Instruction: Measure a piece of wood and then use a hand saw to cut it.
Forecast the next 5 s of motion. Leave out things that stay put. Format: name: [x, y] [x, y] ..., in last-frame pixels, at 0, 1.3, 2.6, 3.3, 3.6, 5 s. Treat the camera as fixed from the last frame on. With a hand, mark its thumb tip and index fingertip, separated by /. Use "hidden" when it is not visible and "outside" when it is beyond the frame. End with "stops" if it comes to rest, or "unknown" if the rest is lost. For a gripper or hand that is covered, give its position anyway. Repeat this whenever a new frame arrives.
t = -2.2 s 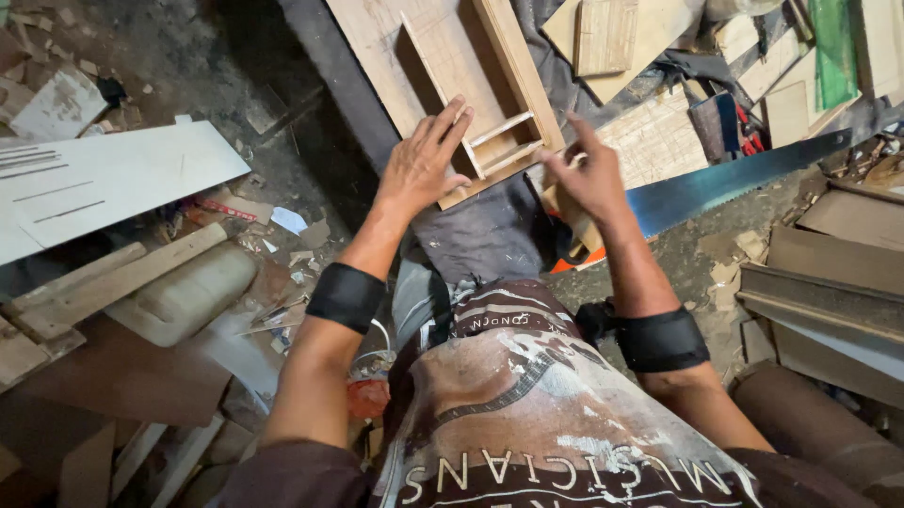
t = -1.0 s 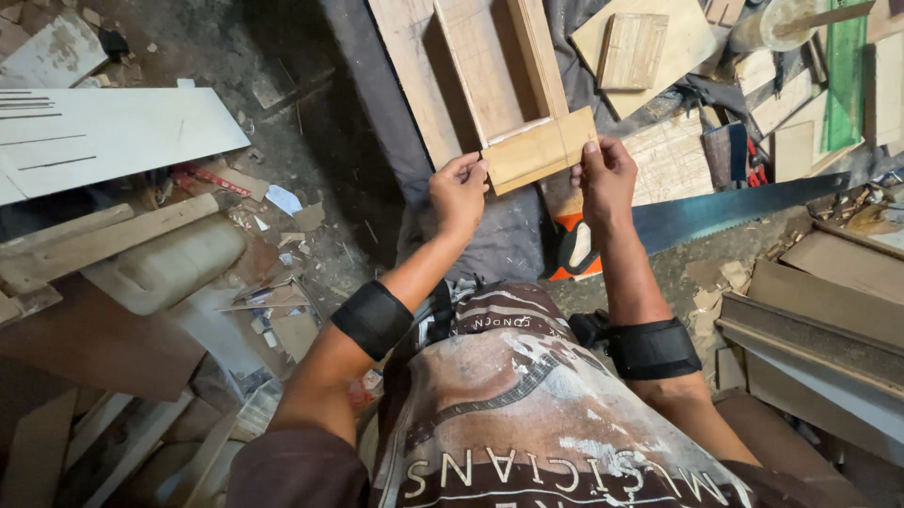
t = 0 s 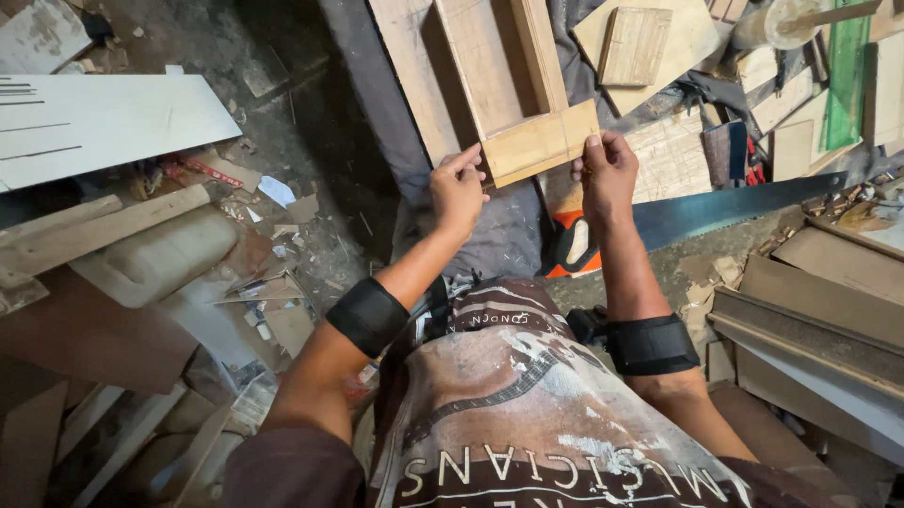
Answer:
small yellowish wooden plank: [541, 143] [541, 142] [543, 140] [561, 160] [599, 192] [644, 226]
hand saw with orange handle: [685, 217] [685, 217] [685, 217] [685, 217] [685, 217] [651, 323]
left hand: [473, 162]/[481, 145] [486, 160]/[484, 144] [481, 163]/[479, 147] [470, 180]/[468, 164] [551, 187]/[548, 166] [630, 218]/[658, 164]
right hand: [592, 134]/[585, 136] [592, 133]/[586, 137] [600, 134]/[590, 132] [622, 162]/[610, 160] [655, 220]/[642, 213] [616, 392]/[636, 390]

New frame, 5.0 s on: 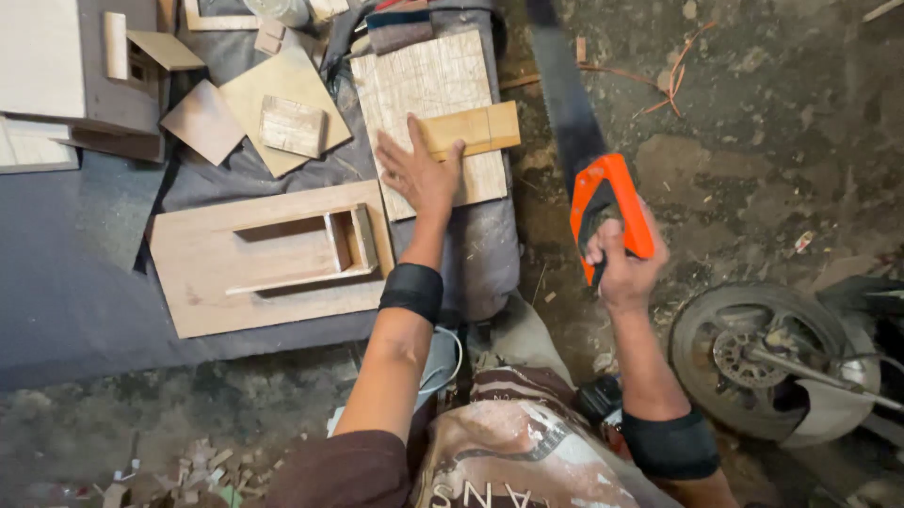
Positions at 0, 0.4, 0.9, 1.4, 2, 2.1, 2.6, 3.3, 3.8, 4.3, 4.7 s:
small yellowish wooden plank: [468, 131] [473, 130] [473, 126] [486, 133] [506, 131] stops
hand saw with orange handle: [579, 134] [598, 146] [556, 151] [528, 142] [577, 138] [581, 138] [531, 179] [526, 176] [527, 177] [527, 197] [528, 185]
left hand: [457, 146]/[405, 118] [479, 154]/[437, 112] [433, 119]/[372, 102] [445, 131]/[392, 110] [503, 134]/[492, 110] [509, 128]/[498, 118] [507, 114]/[498, 114] stops
right hand: [613, 223]/[624, 195] [626, 229]/[634, 207] [567, 206]/[571, 188] [518, 187]/[533, 167] [575, 208]/[592, 185] [580, 231]/[597, 202] [544, 282]/[557, 254] [539, 291]/[551, 262] [540, 286]/[551, 256] [538, 297]/[551, 269] [535, 285]/[548, 256]

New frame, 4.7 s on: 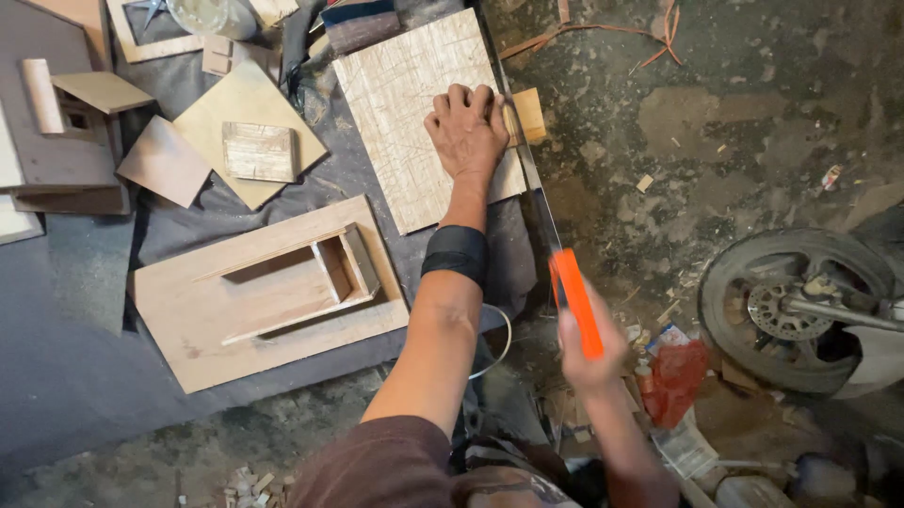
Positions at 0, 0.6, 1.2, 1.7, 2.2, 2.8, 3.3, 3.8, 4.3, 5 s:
hand saw with orange handle: [534, 181] [514, 118] [539, 189] [533, 171] [512, 114] [530, 157] [539, 167] [518, 131] [514, 87] [530, 145]
right hand: [561, 299]/[571, 263] [537, 235]/[547, 206] [568, 306]/[578, 268] [562, 282]/[570, 248] [538, 227]/[548, 198] [560, 274]/[569, 238] [564, 284]/[573, 246] [549, 244]/[558, 214] [540, 211]/[547, 182] [561, 252]/[569, 219]

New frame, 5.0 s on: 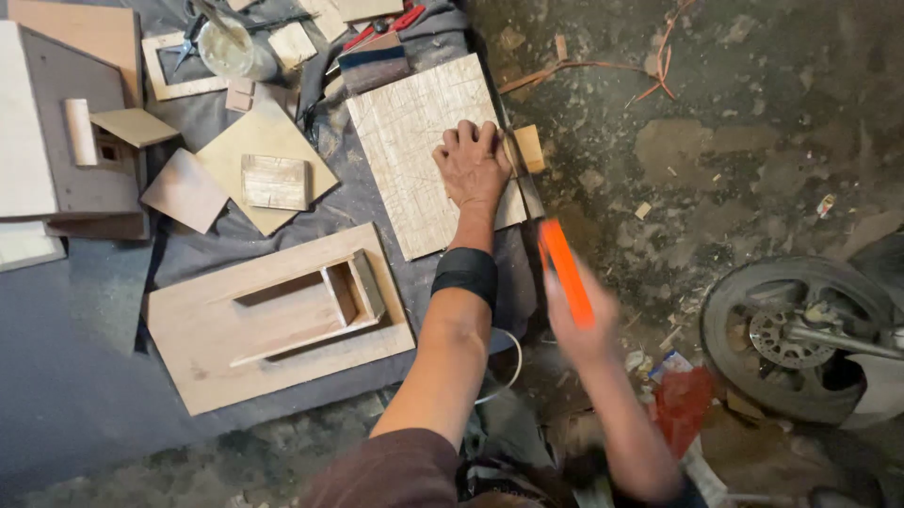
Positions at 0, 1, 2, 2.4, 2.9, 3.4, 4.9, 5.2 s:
small yellowish wooden plank: [510, 154] [507, 140] [510, 150] [509, 147] [503, 134] hidden [503, 161] [499, 159]
hand saw with orange handle: [524, 176] [521, 171] [527, 192] [526, 193] [510, 134] [520, 208] [589, 228] [574, 228]
left hand: [497, 132]/[491, 126] [498, 136]/[491, 125] [497, 133]/[492, 120] [497, 132]/[490, 120] [497, 130]/[490, 125] [498, 131]/[486, 120] [514, 202]/[492, 160] [502, 200]/[485, 156]
right hand: [554, 277]/[562, 245] [547, 267]/[554, 236] [556, 279]/[565, 250] [557, 278]/[563, 250] [534, 230]/[539, 210] [542, 244]/[545, 237] [644, 326]/[640, 304] [625, 325]/[618, 313]

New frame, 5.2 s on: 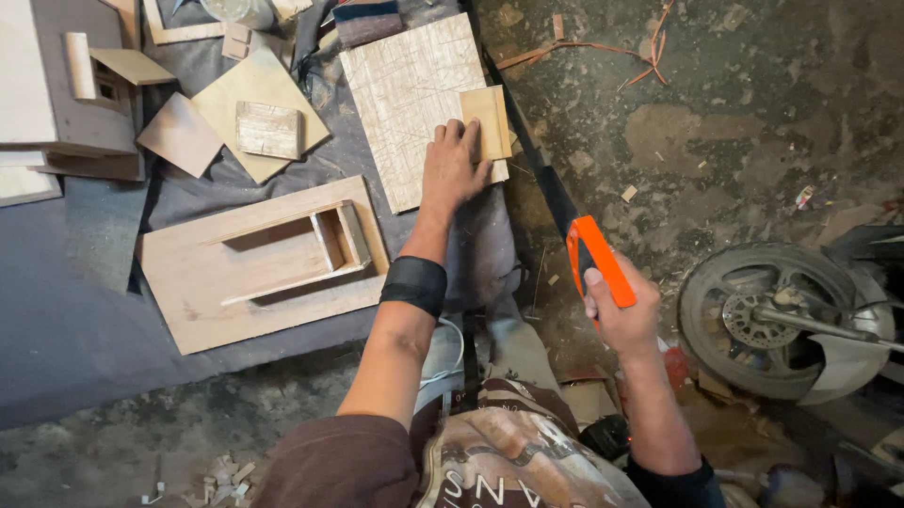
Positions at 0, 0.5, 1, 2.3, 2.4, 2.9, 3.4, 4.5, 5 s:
hand saw with orange handle: [549, 181] [538, 157] [516, 166] [516, 179] [516, 179] [513, 174] [504, 134] stops
left hand: [488, 163]/[473, 119] [479, 103]/[473, 83] [478, 109]/[478, 84] [484, 100]/[481, 84] [484, 95]/[478, 84] [483, 92]/[477, 81] [483, 100]/[479, 83] [486, 121]/[479, 93] [482, 125]/[481, 88]
right hand: [590, 271]/[586, 262] [571, 273]/[573, 250] [536, 276]/[544, 251] [535, 285]/[552, 255] [536, 286]/[552, 257] [536, 273]/[547, 246] [529, 236]/[539, 209] [530, 224]/[538, 197] [528, 225]/[532, 203]

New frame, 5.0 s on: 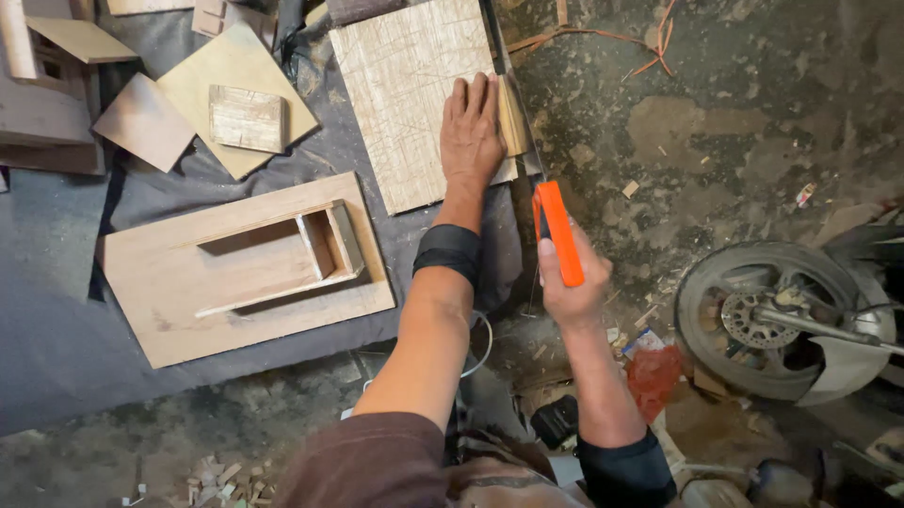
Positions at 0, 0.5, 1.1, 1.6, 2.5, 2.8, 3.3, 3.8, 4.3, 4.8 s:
hand saw with orange handle: [525, 138] [520, 127] [519, 132] [514, 90] [511, 111] [529, 95] [535, 117] [543, 121] [534, 102] [530, 112]
left hand: [491, 120]/[491, 79] [488, 120]/[489, 77] [491, 121]/[488, 80] [493, 120]/[489, 78] [489, 117]/[490, 74] [499, 127]/[497, 78] [424, 84]/[371, 63] [451, 93]/[417, 64] [513, 119]/[500, 79] [457, 98]/[423, 65]
right hand: [547, 238]/[552, 213] [541, 229]/[553, 202] [541, 230]/[550, 204] [535, 195]/[545, 174] [531, 201]/[536, 188] [545, 196]/[551, 177] [560, 197]/[561, 181] [560, 210]/[563, 186] [549, 192]/[553, 170] [545, 194]/[549, 172]

